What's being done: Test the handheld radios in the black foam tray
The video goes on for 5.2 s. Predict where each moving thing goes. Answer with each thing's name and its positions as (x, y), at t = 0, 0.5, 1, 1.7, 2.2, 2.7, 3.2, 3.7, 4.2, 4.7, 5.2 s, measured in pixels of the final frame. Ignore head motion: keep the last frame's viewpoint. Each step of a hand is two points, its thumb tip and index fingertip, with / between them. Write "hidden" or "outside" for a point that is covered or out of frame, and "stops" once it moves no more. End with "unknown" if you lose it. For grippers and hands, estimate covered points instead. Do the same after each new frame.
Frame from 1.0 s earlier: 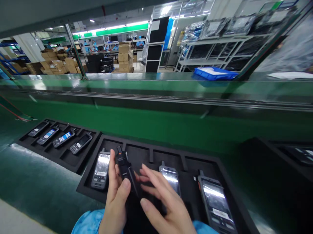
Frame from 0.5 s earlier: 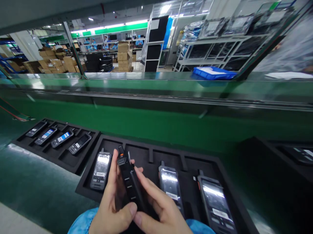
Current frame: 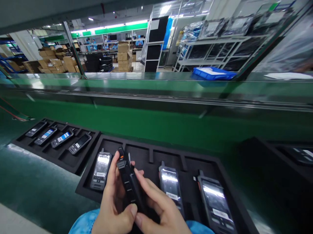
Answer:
black handheld radio: (130, 185) (130, 185) (130, 185) (130, 185) (130, 186) (132, 188) (131, 188) (137, 192) (136, 196) (134, 194) (127, 168)
left hand: (133, 201)/(114, 154) (126, 201)/(116, 154) (134, 202)/(119, 157) (133, 208)/(118, 155) (134, 207)/(120, 156) (137, 207)/(125, 159) (134, 217)/(120, 159) (129, 207)/(122, 156) (135, 198)/(116, 155) (134, 197)/(117, 155) (133, 174)/(123, 150)
right hand: (135, 214)/(130, 168) (137, 225)/(133, 171) (130, 222)/(130, 170) (132, 224)/(130, 169) (132, 224)/(129, 169) (132, 224)/(135, 165) (132, 223)/(133, 166) (143, 233)/(133, 168) (153, 207)/(124, 188) (150, 203)/(122, 182) (161, 184)/(165, 165)

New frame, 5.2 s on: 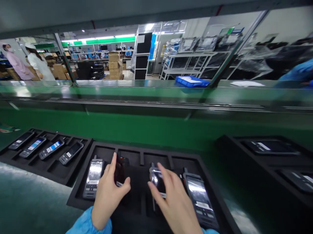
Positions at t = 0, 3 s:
black handheld radio: (120, 172) (128, 171)
black handheld radio: (157, 183) (116, 187)
left hand: (125, 177)/(115, 155) (116, 204)/(101, 156)
right hand: (150, 184)/(154, 166) (129, 208)/(122, 175)

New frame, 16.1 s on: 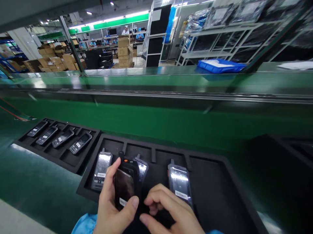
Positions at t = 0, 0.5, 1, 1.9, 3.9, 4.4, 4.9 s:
black handheld radio: (127, 187) (130, 192) (126, 188) (135, 193) hidden (134, 195) (133, 194)
left hand: (134, 191)/(116, 160) (134, 191)/(113, 164) (126, 189)/(109, 157) (133, 204)/(117, 158) unknown
right hand: (144, 212)/(146, 206) (147, 208)/(138, 190) unknown

